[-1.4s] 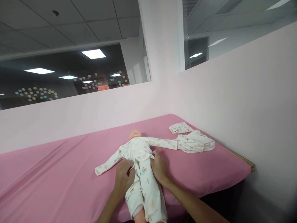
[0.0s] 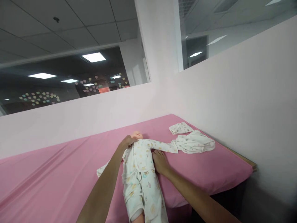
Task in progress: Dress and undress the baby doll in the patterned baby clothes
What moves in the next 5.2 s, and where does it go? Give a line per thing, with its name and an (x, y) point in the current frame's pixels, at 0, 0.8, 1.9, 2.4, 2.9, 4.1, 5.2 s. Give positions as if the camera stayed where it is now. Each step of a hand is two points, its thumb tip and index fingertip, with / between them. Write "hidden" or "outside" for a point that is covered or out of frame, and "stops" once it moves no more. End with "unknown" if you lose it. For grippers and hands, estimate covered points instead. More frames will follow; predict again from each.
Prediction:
left hand: (138, 141)/(132, 141) (134, 142)/(133, 142) (136, 148)/(133, 148) (133, 147)/(131, 148) (137, 148)/(130, 148) unknown

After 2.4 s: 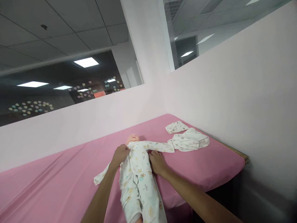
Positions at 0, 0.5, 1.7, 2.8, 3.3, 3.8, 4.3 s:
right hand: (152, 161)/(149, 158) (152, 162)/(149, 159) (152, 163)/(149, 158) (152, 162)/(148, 157) (152, 161)/(149, 159) (150, 162)/(148, 157) (150, 146)/(147, 148)

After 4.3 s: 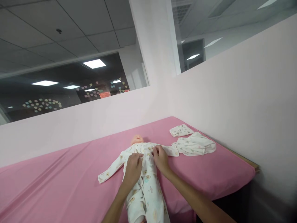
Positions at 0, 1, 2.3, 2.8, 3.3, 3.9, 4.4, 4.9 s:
baby doll: (142, 166) (142, 166) (143, 159) (139, 165) stops
patterned long-sleeved baby shirt: (144, 154) (153, 150) (128, 164) (144, 157) (157, 151) (160, 152) (162, 154) (164, 156)
left hand: (139, 157)/(143, 155) (115, 157)/(114, 158) (115, 156)/(116, 160) unknown
right hand: (154, 147)/(151, 149) (159, 140)/(160, 140) (125, 149)/(126, 142) (132, 143)/(135, 140) (167, 143)/(170, 142) (173, 149)/(175, 149) unknown

